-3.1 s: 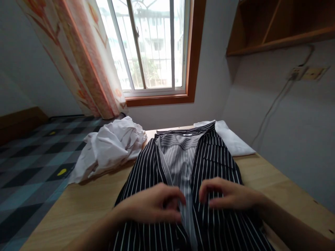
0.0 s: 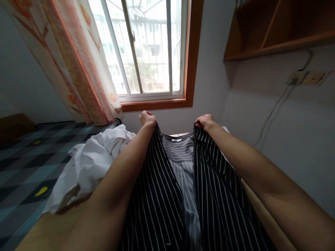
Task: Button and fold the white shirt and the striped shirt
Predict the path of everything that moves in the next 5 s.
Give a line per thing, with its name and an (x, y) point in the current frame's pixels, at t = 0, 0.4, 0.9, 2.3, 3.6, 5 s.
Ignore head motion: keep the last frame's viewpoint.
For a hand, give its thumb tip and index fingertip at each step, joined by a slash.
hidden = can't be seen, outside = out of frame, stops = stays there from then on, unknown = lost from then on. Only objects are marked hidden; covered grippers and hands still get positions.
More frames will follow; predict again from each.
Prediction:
black striped shirt: (188, 192) (187, 197) (188, 203) (192, 215) (193, 225) (188, 201)
left hand: (154, 119)/(153, 117) (162, 143)/(162, 139) (188, 197)/(179, 183) (182, 185)/(175, 186) (170, 177)/(173, 178) (171, 141)/(165, 132)
right hand: (190, 120)/(193, 119) (192, 149)/(190, 143) (199, 153)/(197, 143) (188, 179)/(186, 170) (193, 181)/(192, 183) (182, 142)/(184, 133)

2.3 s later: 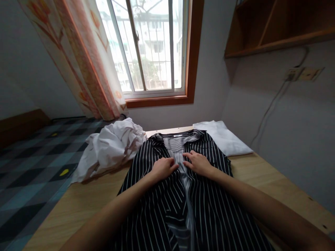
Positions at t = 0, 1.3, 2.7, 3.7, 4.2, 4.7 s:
black striped shirt: (186, 188) (185, 191) (184, 179) (184, 178) stops
left hand: (179, 166)/(173, 167) (168, 156)/(170, 157) (171, 132)/(166, 124) (164, 136)/(163, 137) (164, 131)/(163, 130) (166, 134)/(165, 135)
right hand: (184, 161)/(183, 155) (188, 162)/(186, 164) (180, 133)/(182, 126) (188, 137)/(188, 137) (186, 130)/(186, 128) (185, 133)/(187, 133)

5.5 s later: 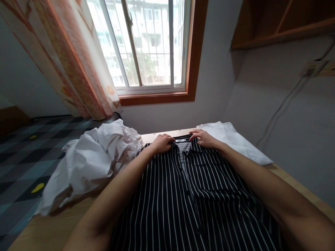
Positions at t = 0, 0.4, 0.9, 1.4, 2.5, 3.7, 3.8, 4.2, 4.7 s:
left hand: (169, 145)/(176, 142) (173, 139)/(175, 138) (175, 142)/(175, 141) (173, 144)/(172, 139) (174, 143)/(175, 141) stops
right hand: (198, 140)/(189, 141) (188, 133)/(187, 134) (184, 140)/(181, 141) (180, 143)/(179, 138) (180, 142)/(178, 142) (179, 145)/(178, 145) (180, 144)/(178, 144) (180, 143)/(179, 142) (182, 141)/(181, 140)

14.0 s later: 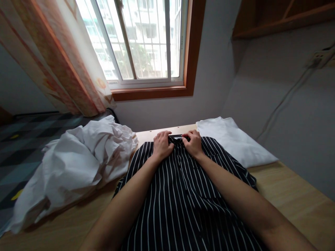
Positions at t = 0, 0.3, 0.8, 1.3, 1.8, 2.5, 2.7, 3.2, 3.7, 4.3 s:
black striped shirt: (186, 188) (186, 188) (186, 187) (186, 187) (185, 188) (188, 197) (191, 201) (191, 215) (190, 215) (192, 225)
left hand: (170, 142)/(172, 134) (167, 142)/(166, 135) (170, 144)/(174, 140) (171, 146)/(176, 143) (170, 143)/(172, 139) (174, 145)/(168, 135) (175, 146)/(168, 134) (184, 184)/(178, 162) (200, 179)/(191, 157) (218, 155)/(213, 152)
right hand: (184, 137)/(183, 135) (187, 139)/(188, 133) (179, 145)/(177, 138) (181, 143)/(176, 140) (176, 146)/(176, 137) (187, 165)/(186, 149) (188, 169)/(188, 152) (193, 157)/(188, 151) (226, 159)/(225, 158) (251, 189)/(235, 166)

